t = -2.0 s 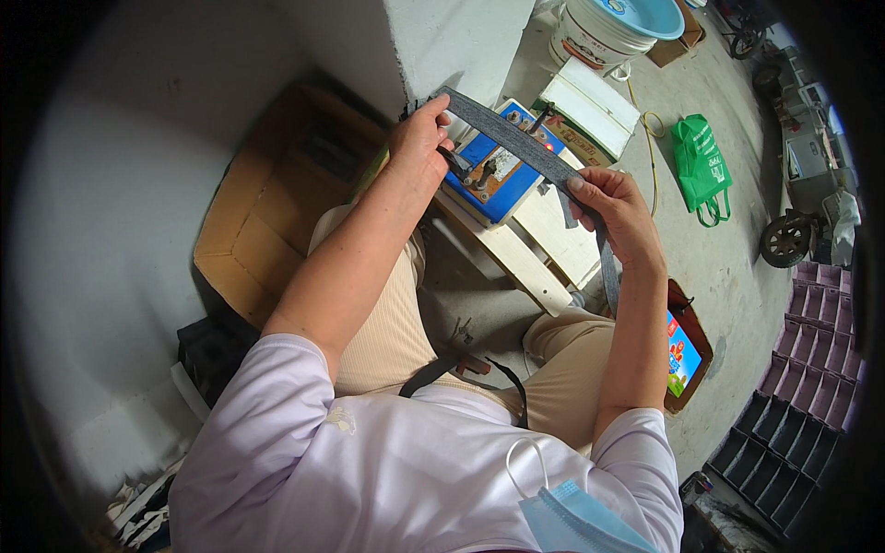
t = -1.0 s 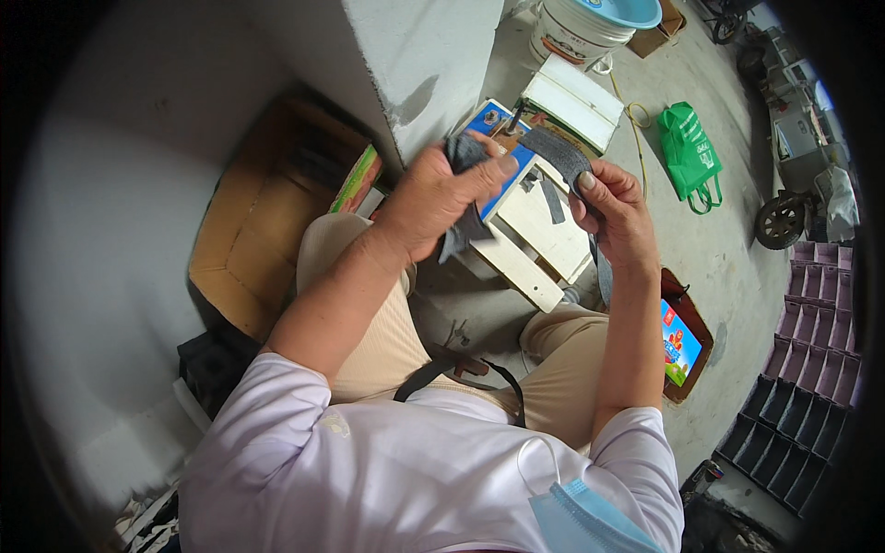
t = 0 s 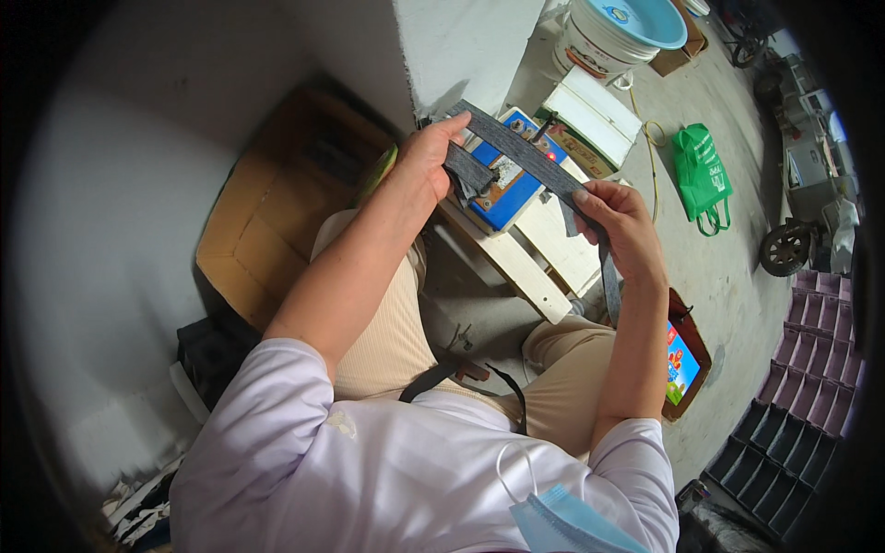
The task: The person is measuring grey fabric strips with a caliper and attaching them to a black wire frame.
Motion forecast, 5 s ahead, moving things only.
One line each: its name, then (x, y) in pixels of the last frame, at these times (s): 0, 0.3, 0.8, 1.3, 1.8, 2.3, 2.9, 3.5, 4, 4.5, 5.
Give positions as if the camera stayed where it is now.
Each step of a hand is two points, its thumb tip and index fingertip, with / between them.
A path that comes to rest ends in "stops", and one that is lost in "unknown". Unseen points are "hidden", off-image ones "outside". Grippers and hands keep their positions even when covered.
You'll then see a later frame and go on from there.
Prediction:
long grey fabric strap: (556, 178) (550, 174) (549, 175) (561, 185) (574, 163) (545, 179) (555, 179) (551, 175) (549, 193) (588, 166) (563, 179)
bunch of short grey fabric strips: (463, 169) (456, 161) (454, 160) (447, 154) (490, 213) (483, 196) (455, 168) (455, 161) (455, 157) (461, 194) (506, 223)
left hand: (468, 112)/(464, 123) (455, 103)/(453, 116) (452, 103)/(445, 113) (449, 100)/(442, 109) (530, 168)/(521, 166) (500, 130)/(495, 135) (455, 106)/(458, 117) (449, 102)/(453, 111) (448, 102)/(446, 111) (464, 158)/(457, 146) (536, 160)/(523, 173)
right hand: (579, 191)/(575, 206) (567, 182)/(565, 197) (564, 182)/(560, 196) (575, 188)/(571, 201) (590, 177)/(573, 180) (558, 193)/(549, 201) (578, 190)/(571, 198) (570, 181)/(564, 195) (563, 197)/(560, 207) (609, 180)/(595, 179) (580, 190)/(567, 188)

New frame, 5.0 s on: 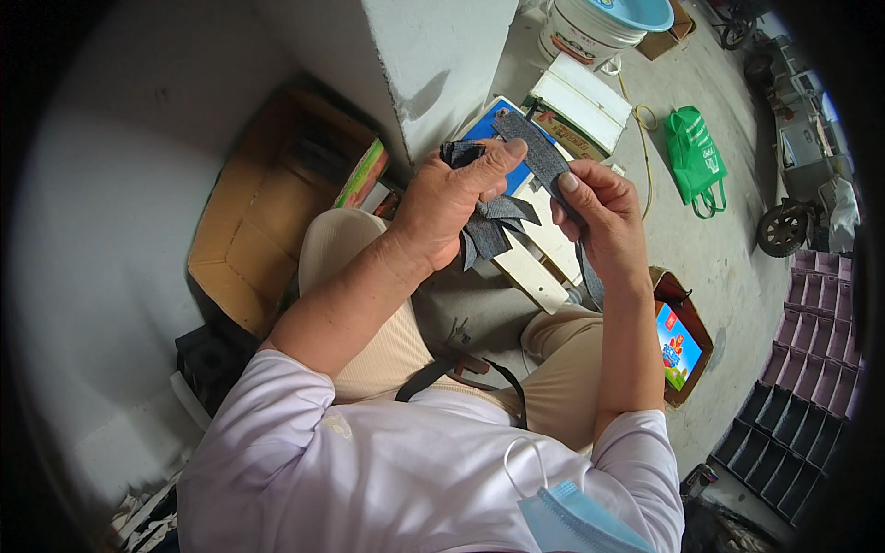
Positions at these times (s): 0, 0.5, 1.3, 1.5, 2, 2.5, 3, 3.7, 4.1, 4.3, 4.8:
long grey fabric strap: (548, 166) (539, 168) (538, 163) (538, 169) (563, 171) (575, 165) (571, 163) (552, 178) (552, 161) (553, 158) (545, 157)
bunch of short grey fabric strips: (484, 214) (428, 167) (437, 160) (436, 162) (391, 169) (294, 184) stops
left hand: (518, 147)/(506, 162) (439, 100)/(419, 114) (430, 99)/(430, 107) (429, 99)/(427, 109) (383, 102)/(375, 111) (278, 147)/(277, 153) (291, 164)/(294, 162) (519, 153)/(515, 167) (456, 91)/(443, 103) (446, 95)/(429, 107) (436, 95)/(425, 109)
right hand: (567, 176)/(553, 174) (567, 186)/(562, 196) (559, 170)/(554, 183) (555, 176)/(552, 188) (582, 178)/(577, 189) (595, 172)/(591, 179) (588, 173)/(583, 175) (571, 185)/(561, 196) (577, 180)/(572, 189) (585, 172)/(578, 181) (568, 162)/(563, 170)

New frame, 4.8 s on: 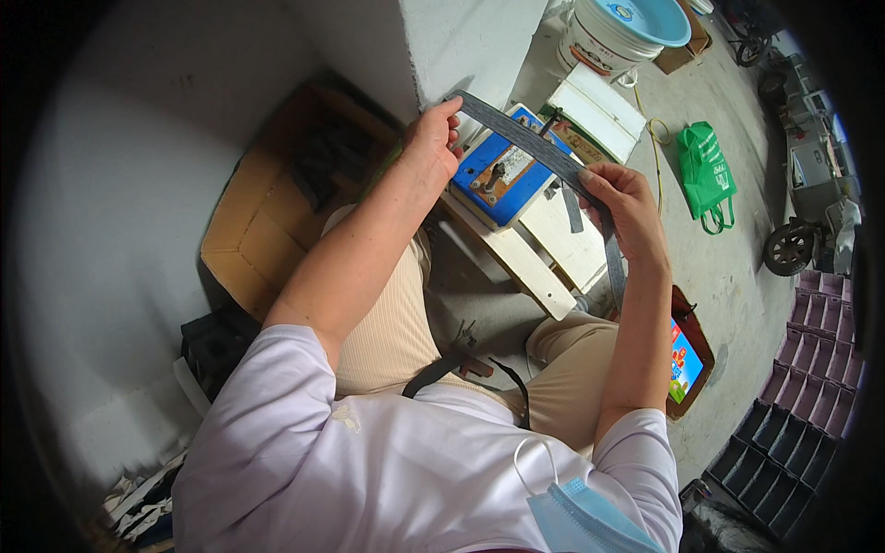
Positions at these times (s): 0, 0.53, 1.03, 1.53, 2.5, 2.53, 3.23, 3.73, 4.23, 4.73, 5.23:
long grey fabric strap: (563, 166) (555, 177) (608, 179) (571, 171) (559, 171) (559, 172) (553, 184) (598, 169) (587, 169) (556, 174) (551, 169)
bunch of short grey fabric strips: hidden hidden (480, 105) (503, 251) (456, 165) (456, 165) (459, 164) (456, 95) (503, 252) (471, 177) (459, 159)
left hand: (460, 99)/(448, 113) (460, 100)/(448, 114) (473, 102)/(469, 101) (548, 156)/(533, 176) (455, 104)/(445, 119) (454, 104)/(445, 119) (454, 102)/(442, 121) (461, 100)/(463, 97) (556, 164)/(556, 180) (482, 107)/(460, 131) (457, 101)/(443, 115)
right hand: (585, 172)/(579, 180) (573, 186)/(570, 193) (616, 172)/(606, 175) (591, 183)/(578, 183) (585, 180)/(582, 192) (585, 180)/(582, 193) (574, 195)/(574, 206) (618, 178)/(609, 184) (610, 184)/(598, 182) (577, 193)/(573, 201) (574, 181)/(569, 191)

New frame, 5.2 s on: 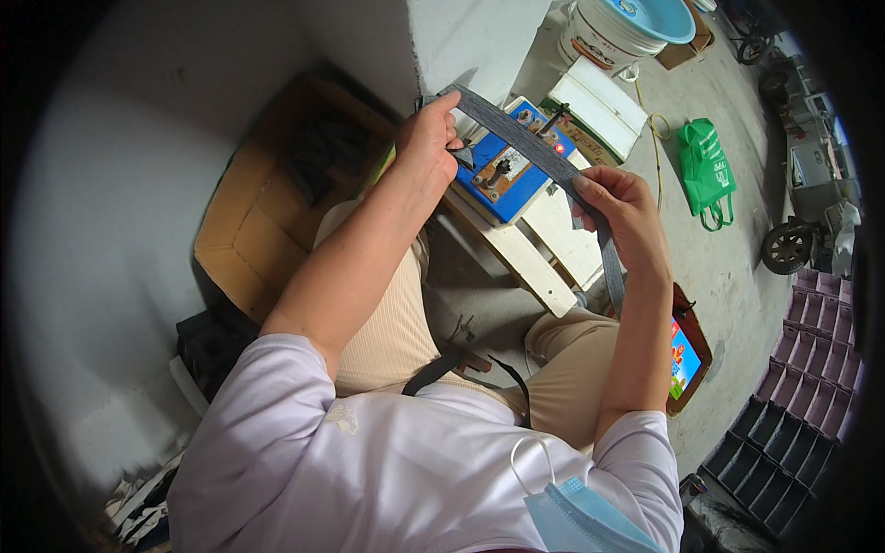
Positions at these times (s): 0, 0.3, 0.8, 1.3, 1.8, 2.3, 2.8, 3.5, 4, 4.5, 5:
long grey fabric strap: (556, 166) (557, 166) (552, 181) (602, 163) (612, 157) (562, 173) (563, 166) (555, 190) (608, 157) (568, 175) (568, 173)
bunch of short grey fabric strips: (460, 153) (461, 154) (458, 152) (459, 134) (508, 213) (477, 180) (458, 161) (460, 157) (474, 167) (500, 188) (457, 154)
left hand: (458, 94)/(445, 108) (457, 94)/(441, 110) (452, 98)/(446, 105) (449, 77)/(463, 102) (547, 166)/(555, 164) (503, 112)/(483, 121) (463, 96)/(447, 110) (460, 99)/(445, 110) (504, 136)/(504, 135) (527, 127)/(506, 148) (464, 102)/(445, 114)
right hand: (580, 179)/(574, 189) (579, 179)/(574, 188) (568, 189)/(568, 199) (622, 176)/(613, 180) (635, 184)/(619, 182) (581, 191)/(573, 201) (592, 180)/(586, 192) (574, 197)/(572, 207) (627, 175)/(614, 176) (586, 186)/(576, 190) (596, 189)/(593, 202)

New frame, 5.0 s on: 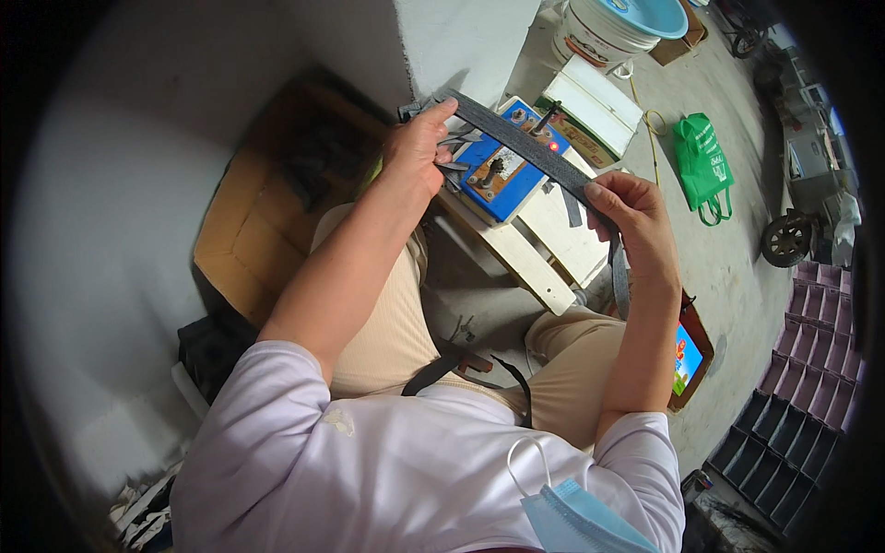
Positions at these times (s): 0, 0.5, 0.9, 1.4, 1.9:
long grey fabric strap: (561, 170) (552, 168) (551, 171) (576, 183) (583, 175)
bunch of short grey fabric strips: (451, 155) (454, 154) (454, 153) (423, 147) (316, 165)
left hand: (456, 103)/(438, 115) (449, 100)/(438, 112) (448, 101)/(435, 113) (417, 85)/(402, 102) (297, 133)/(296, 145)
right hand: (590, 185)/(587, 199) (573, 178)/(572, 193) (573, 179)/(571, 193) (597, 189)/(592, 200) (600, 181)/(596, 189)

